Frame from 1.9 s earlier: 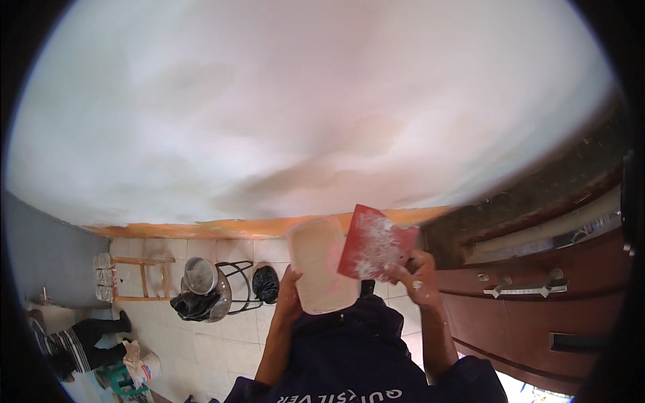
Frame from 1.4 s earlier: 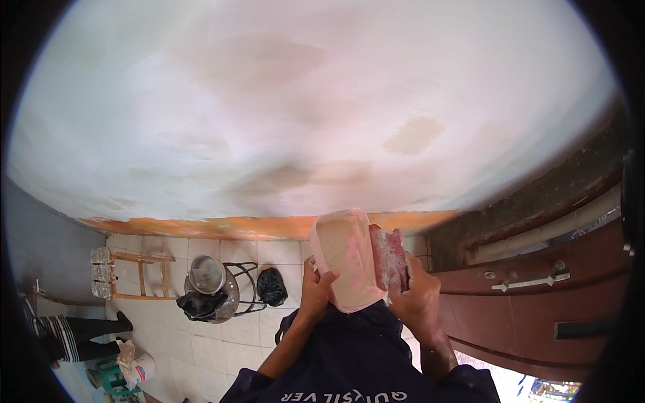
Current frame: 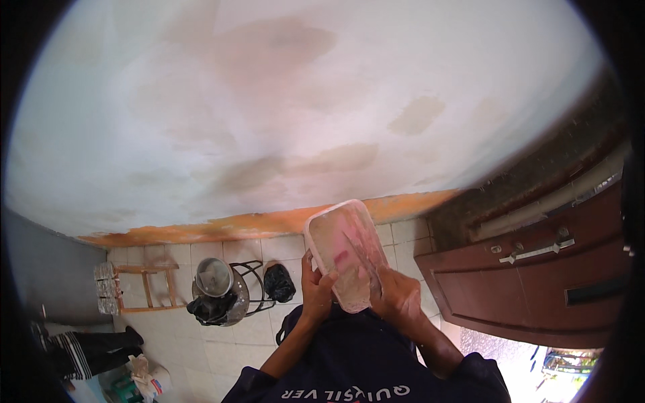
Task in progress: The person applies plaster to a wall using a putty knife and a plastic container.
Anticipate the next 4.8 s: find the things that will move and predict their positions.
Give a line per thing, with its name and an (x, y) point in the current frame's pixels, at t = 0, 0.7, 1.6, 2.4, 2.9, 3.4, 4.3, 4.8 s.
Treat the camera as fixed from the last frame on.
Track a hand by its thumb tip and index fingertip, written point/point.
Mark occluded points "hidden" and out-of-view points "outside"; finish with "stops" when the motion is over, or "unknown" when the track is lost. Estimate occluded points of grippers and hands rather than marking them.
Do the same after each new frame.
pink plastic plaster container: (347, 254) (344, 259) (339, 266) (337, 268) (324, 265) (304, 260) (301, 267) (295, 270)
red putty knife: (364, 259) (357, 258) (378, 257) (391, 255) (402, 262) (396, 223) (413, 179) (401, 176)
left hand: (333, 273)/(318, 246) (329, 274)/(323, 248) (318, 275)/(322, 256) (312, 272)/(330, 259) (293, 269)/(318, 255) (276, 267)/(295, 251) (274, 278)/(289, 259) (268, 281)/(285, 261)
right hand: (375, 279)/(376, 269) (369, 271)/(373, 262) (393, 259)/(391, 256) (408, 256)/(404, 249) (424, 253)/(419, 248) (401, 233)/(399, 226) (416, 196)/(416, 190) (405, 177)/(404, 174)

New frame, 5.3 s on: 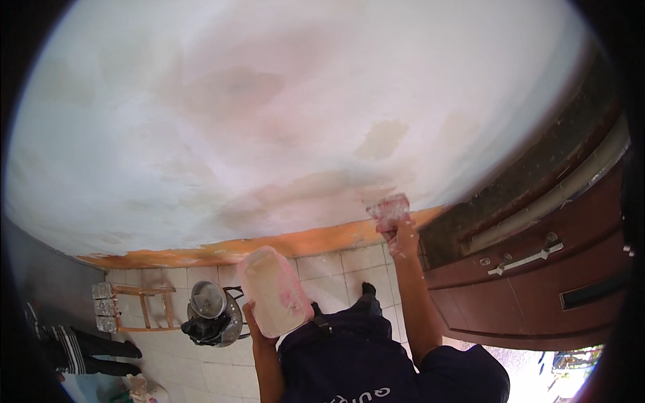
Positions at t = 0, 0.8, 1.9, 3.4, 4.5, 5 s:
pink plastic plaster container: (275, 292) (268, 290) (264, 291) (253, 287) (253, 295) (257, 291)
red putty knife: (389, 210) (384, 220) (382, 217) (395, 215) (403, 178) (394, 219)
left hand: (249, 301)/(264, 284) (244, 301)/(260, 283) (239, 301)/(254, 285) (228, 296)/(246, 281) (231, 305)/(244, 290) (233, 301)/(247, 285)
right hand: (391, 220)/(391, 216) (387, 225)/(387, 224) (387, 214)/(384, 213) (401, 216)/(399, 215) (414, 178)/(408, 179) (395, 223)/(397, 219)

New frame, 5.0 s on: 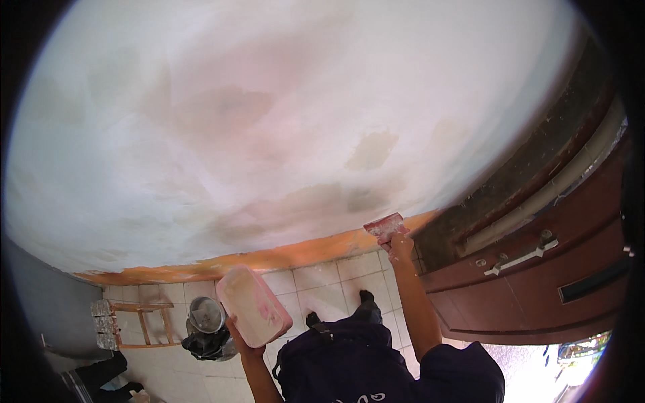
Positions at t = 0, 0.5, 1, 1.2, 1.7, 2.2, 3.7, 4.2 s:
pink plastic plaster container: (254, 306) (253, 305) (253, 302) (249, 305) (247, 302) (249, 304) (332, 288) (329, 289)
red putty knife: (386, 227) (404, 185) (367, 221) (374, 191) (384, 233) (393, 173) (346, 283) (344, 283)
left hand: (231, 317)/(244, 301) (231, 314)/(245, 298) (229, 312)/(245, 296) (226, 315)/(240, 299) (223, 314)/(238, 297) (226, 315)/(242, 299) (321, 307)/(306, 282) (319, 309)/(306, 281)
right hand: (387, 231)/(389, 227) (410, 189)/(409, 189) (371, 223)/(371, 222) (382, 188)/(380, 190) (389, 231)/(388, 228) (406, 174)/(401, 175) (356, 299)/(356, 290) (353, 301)/(354, 296)

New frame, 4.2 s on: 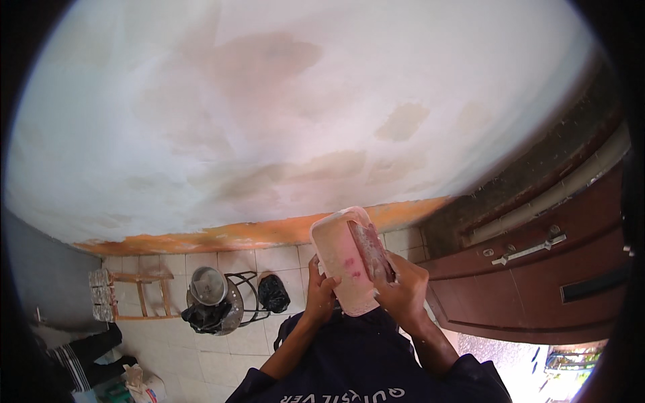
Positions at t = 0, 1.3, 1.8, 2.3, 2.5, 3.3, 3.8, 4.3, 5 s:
pink plastic plaster container: (349, 260) (348, 261) (340, 263) (337, 260) stops
red putty knife: (370, 251) (341, 267) (351, 260) (349, 265) (337, 269) (331, 270) (328, 272) (342, 267) (330, 275)
left hand: (338, 280)/(324, 251) (330, 279)/(329, 251) (325, 279)/(322, 252) (315, 279)/(320, 254) stops
right hand: (378, 270)/(380, 265) (347, 278)/(352, 269) (360, 275)/(367, 266) (357, 284)/(358, 274) (347, 282)/(347, 276) (341, 287)/(346, 281) (339, 285)/(339, 281) (351, 285)/(353, 282) (340, 289)/(343, 287)

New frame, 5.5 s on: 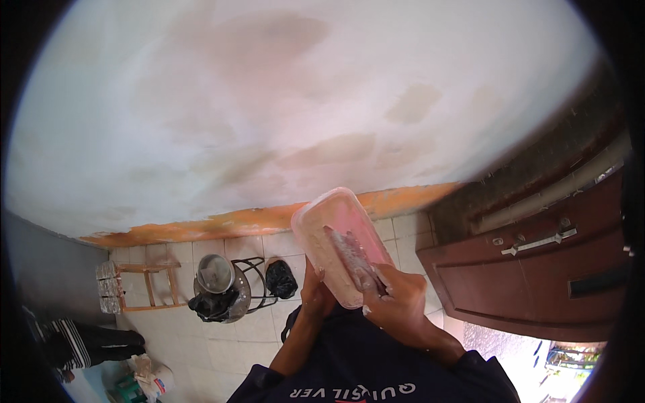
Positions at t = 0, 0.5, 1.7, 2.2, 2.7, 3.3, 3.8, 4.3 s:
pink plastic plaster container: (342, 246) (342, 246) (354, 243) (348, 245) (353, 246) (348, 245) (350, 248) (355, 249)
red putty knife: (354, 259) (348, 261) (365, 262) (367, 248) (362, 265) (353, 261) (358, 249) (348, 253)
left hand: (320, 270)/(323, 239) (321, 268)/(321, 234) (341, 270)/(326, 233) (334, 270)/(328, 237) (332, 266)/(337, 235) (336, 271)/(328, 235) (337, 275)/(330, 238) (328, 273)/(335, 240)
right hand: (361, 279)/(362, 274) (359, 278)/(362, 277) (378, 279)/(379, 273) (380, 272)/(384, 267) (369, 283)/(372, 277) (368, 276)/(370, 272) (366, 267)/(371, 266) (353, 269)/(358, 267)

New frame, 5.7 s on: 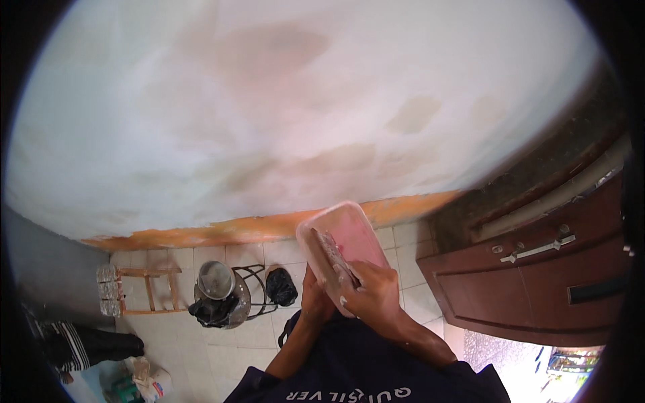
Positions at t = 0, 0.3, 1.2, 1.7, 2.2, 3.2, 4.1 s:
red putty knife: (336, 259) (345, 261) (339, 266) (334, 264) (331, 261) (325, 261) (362, 243)
left hand: (322, 283)/(325, 249) (320, 279)/(324, 248) (321, 279)/(324, 247) (317, 277)/(321, 249) (317, 278)/(318, 247) (314, 275)/(317, 245) (327, 268)/(314, 247)
right hand: (345, 276)/(349, 274) (346, 278)/(351, 277) (342, 282)/(344, 282) (342, 279)/(346, 281) (340, 277)/(344, 278) (335, 277)/(339, 276) (380, 260)/(382, 250)

